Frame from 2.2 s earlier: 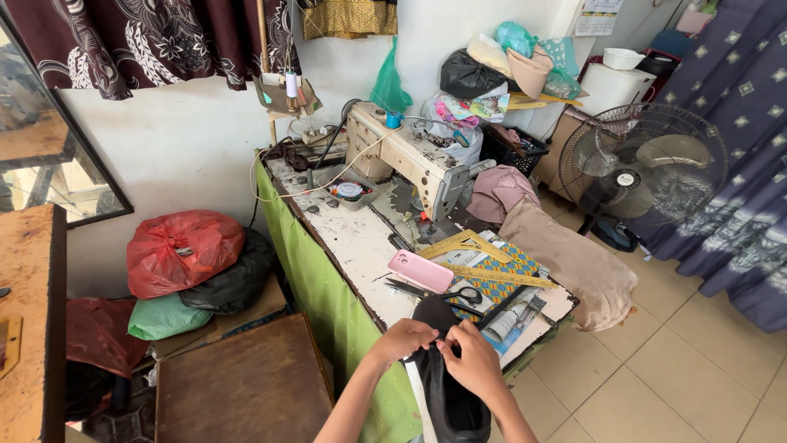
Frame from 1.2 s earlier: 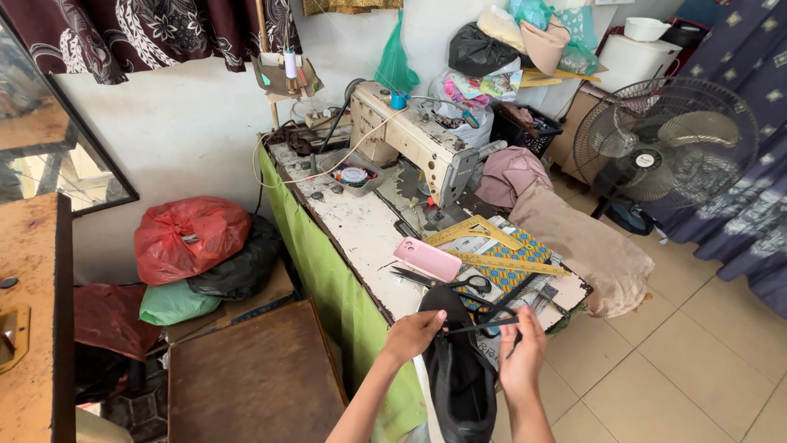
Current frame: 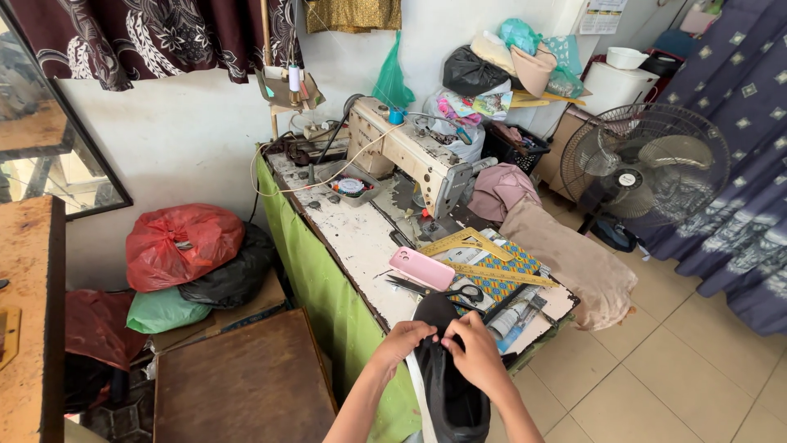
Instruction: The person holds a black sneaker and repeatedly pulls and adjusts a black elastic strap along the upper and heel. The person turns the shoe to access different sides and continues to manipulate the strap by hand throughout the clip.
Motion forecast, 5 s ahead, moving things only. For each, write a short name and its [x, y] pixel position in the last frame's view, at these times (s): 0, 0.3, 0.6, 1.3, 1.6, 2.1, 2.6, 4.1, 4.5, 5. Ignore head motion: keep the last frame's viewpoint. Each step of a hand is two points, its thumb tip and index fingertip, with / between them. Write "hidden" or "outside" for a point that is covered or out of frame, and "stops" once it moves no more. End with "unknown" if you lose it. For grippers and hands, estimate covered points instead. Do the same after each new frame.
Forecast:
black sneaker with white sole: [446, 373] [451, 372] [451, 370] [449, 370] [451, 370] [447, 368] [450, 370] [456, 378] [453, 341] [454, 341]
black lace-like strap: [440, 340] [447, 333] [448, 329] [464, 329] [472, 336] [444, 331] [454, 327] [502, 401] [499, 401] [495, 400]
left hand: [432, 330]/[436, 340] [440, 321]/[444, 325] [440, 323]/[443, 328] [431, 328]/[443, 331] [433, 329]/[439, 335] [433, 326]/[441, 331] [447, 319]/[450, 323] [444, 352]/[433, 351] [432, 319]/[424, 331] [434, 327]/[423, 336]
right hand: [444, 342]/[451, 340] [447, 337]/[457, 338] [451, 329]/[460, 331] [488, 321]/[494, 329] [473, 332]/[478, 332] [444, 333]/[448, 334] [458, 326]/[462, 332] [463, 363]/[478, 366] [453, 354]/[468, 357] [448, 379]/[463, 380]

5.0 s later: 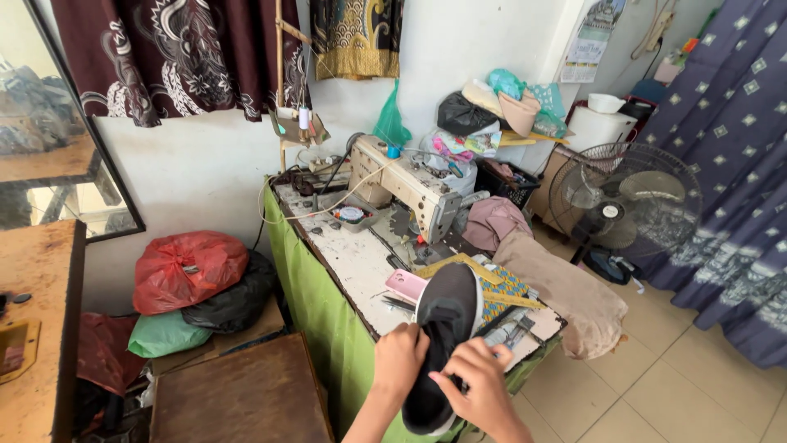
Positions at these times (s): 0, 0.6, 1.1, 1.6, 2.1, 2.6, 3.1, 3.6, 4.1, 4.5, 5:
black sneaker with white sole: [441, 342] [438, 367] [442, 379] [441, 377] [443, 378] [443, 378] [442, 375] [441, 372] [442, 373] [438, 371] [435, 380]
black lace-like strap: [482, 403] [478, 402] [478, 389] [473, 396] [475, 396] [470, 394] [470, 392] [473, 392] [467, 324] [536, 308] [490, 325]
left hand: [424, 332]/[414, 341] [426, 344]/[417, 349] [438, 361]/[437, 354] [438, 369]/[437, 344] [432, 367]/[433, 343] [435, 376]/[436, 343] [433, 375]/[433, 348] [429, 373]/[425, 356] [427, 371]/[419, 359] [426, 368]/[418, 356] [456, 320]/[458, 307]
right hand: [434, 372]/[448, 373] [437, 337]/[440, 331] [441, 333]/[445, 338] [440, 339]/[445, 337] [438, 332]/[444, 334] [434, 341]/[446, 337] [424, 323]/[438, 333] [424, 332]/[447, 341] [476, 309]/[482, 320] [681, 279]/[685, 287] [505, 319]/[505, 344]

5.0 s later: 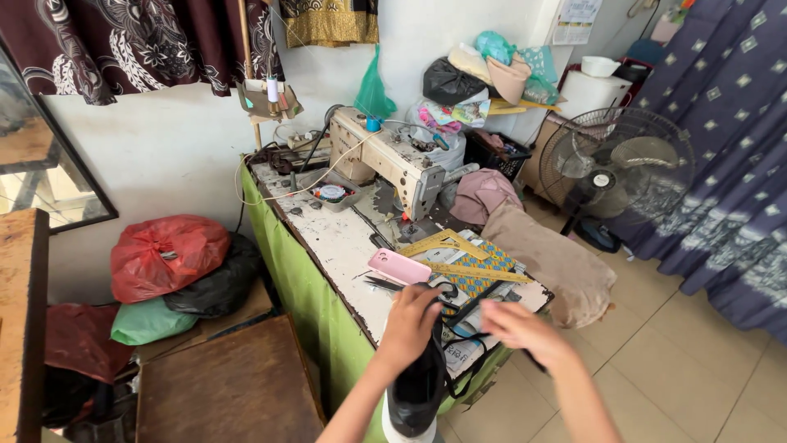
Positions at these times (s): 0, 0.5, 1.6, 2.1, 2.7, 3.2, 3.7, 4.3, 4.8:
black sneaker with white sole: [417, 369] [414, 356] [415, 355] [416, 354] [417, 354] [416, 354] [415, 349] [415, 354] [409, 348]
black lace-like strap: [473, 310] [472, 291] [444, 318] [440, 314] [435, 328] [437, 327] [431, 328] [436, 331] [418, 312]
left hand: [438, 307]/[440, 293] [418, 274]/[416, 270] [428, 322]/[430, 323] [425, 323]/[428, 321] [426, 324]/[429, 322] [428, 326]/[429, 324] [428, 324]/[432, 329] [429, 330]/[424, 327] [407, 334]/[403, 338]
right hand: [489, 304]/[489, 329] [522, 310]/[521, 327] [440, 316]/[444, 320] [434, 318]/[444, 320] [434, 321]/[446, 327] [437, 318]/[444, 327] [430, 325]/[437, 326] [438, 338]/[440, 334] [430, 316]/[431, 317]

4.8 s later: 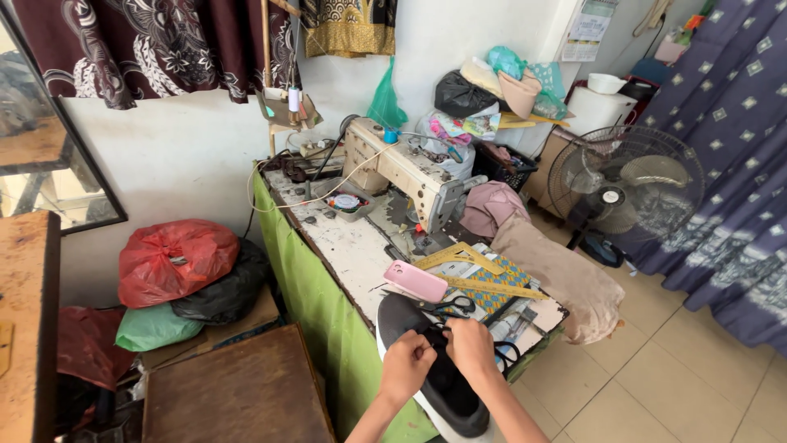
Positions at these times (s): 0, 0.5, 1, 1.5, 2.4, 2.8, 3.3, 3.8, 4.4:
black lace-like strap: [439, 327] [434, 308] [423, 314] [424, 316] [428, 331] [454, 312] [457, 307] [435, 328] [430, 332]
left hand: [429, 350]/[425, 353] [408, 308]/[411, 308] [408, 321]/[410, 319] [419, 318]/[417, 312] [429, 313]/[423, 321] [430, 313]/[424, 320] [426, 314]/[417, 329] [430, 325]/[427, 324] [422, 324]/[421, 327]
right hand: [450, 332]/[451, 332] [451, 325]/[450, 325] [437, 325]/[434, 322] [429, 320]/[430, 317] [430, 341]/[432, 344] [468, 317]/[471, 307] [499, 269]/[496, 278] [433, 339]/[440, 335] [432, 355]/[445, 359]

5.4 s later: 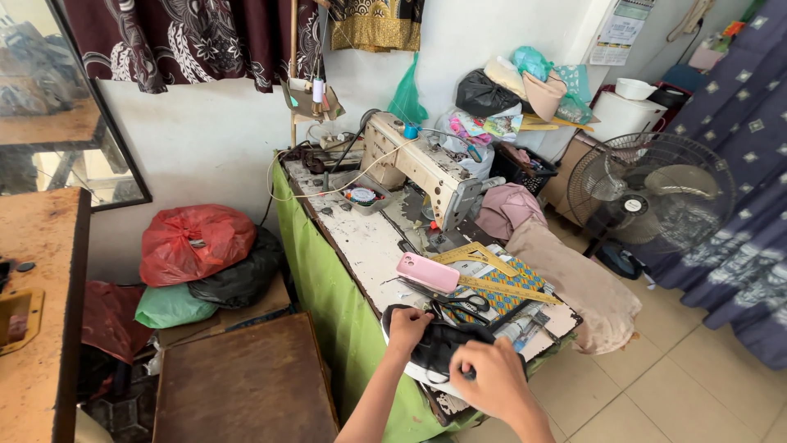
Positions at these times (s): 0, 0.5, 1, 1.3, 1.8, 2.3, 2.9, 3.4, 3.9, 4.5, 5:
black sneaker with white sole: [445, 349] [452, 364] [452, 361] [451, 362] [454, 363] [453, 364] [457, 360] [458, 358] [463, 367] stops
black lace-like strap: [450, 367] [441, 392] [454, 385] [483, 366] [447, 385] [445, 374] [454, 367] [465, 342] [455, 379] [464, 383] [467, 383]
left hand: [431, 316]/[424, 321] [437, 335]/[432, 327] [431, 327]/[428, 324] [432, 326]/[428, 324] [442, 328]/[430, 325] [448, 316]/[449, 320] [444, 314]/[444, 326] [438, 310]/[439, 307] [433, 326]/[440, 323] [438, 313]/[436, 325] [420, 297]/[423, 300]
right hand: [458, 373]/[462, 373] [443, 335]/[452, 337] [443, 355]/[450, 359] [510, 378]/[511, 384] [450, 340]/[464, 342] [451, 338]/[456, 335] [455, 338]/[458, 346] [491, 330]/[488, 338] [441, 343]/[459, 351] [456, 342]/[462, 349] [455, 346]/[469, 358]

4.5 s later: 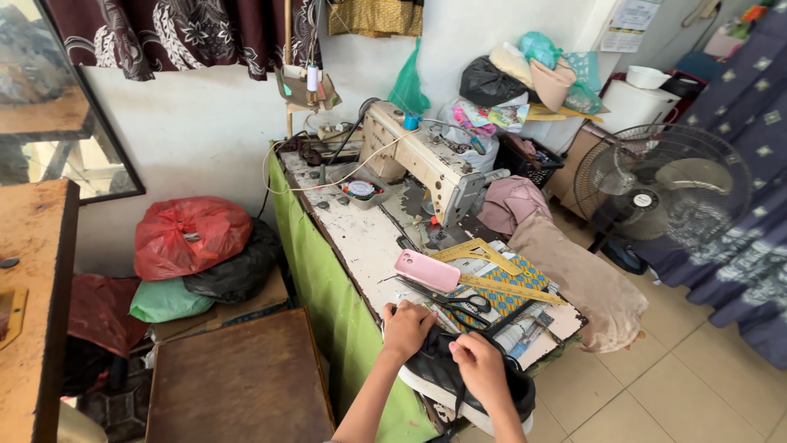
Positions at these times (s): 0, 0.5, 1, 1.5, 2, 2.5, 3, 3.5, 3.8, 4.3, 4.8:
black sneaker with white sole: [453, 370] [454, 370] [446, 361] [440, 320] [429, 314] [431, 316] [431, 327] [447, 357] [447, 356] [444, 364] [438, 361]
black lace-like strap: [460, 388] [463, 389] [499, 409] [510, 395] [502, 388] [504, 384] [505, 389] [466, 394] [443, 397] [405, 402] [413, 314]
left hand: [435, 314]/[432, 326] [416, 298]/[419, 302] [427, 342]/[417, 339] [440, 358]/[429, 351] [441, 341]/[422, 346] [443, 345]/[430, 343] [460, 357]/[432, 368] [448, 375]/[436, 370] [446, 371]/[428, 366] [443, 341]/[435, 330] [391, 309]/[391, 316]
right hand: [452, 345]/[459, 353] [451, 350]/[466, 362] [462, 338]/[474, 345] [465, 344]/[471, 321] [448, 342]/[457, 319] [445, 348]/[459, 323] [461, 346]/[465, 326] [477, 341]/[478, 329] [473, 341]/[473, 317] [472, 343]/[468, 314] [468, 349]/[462, 320]

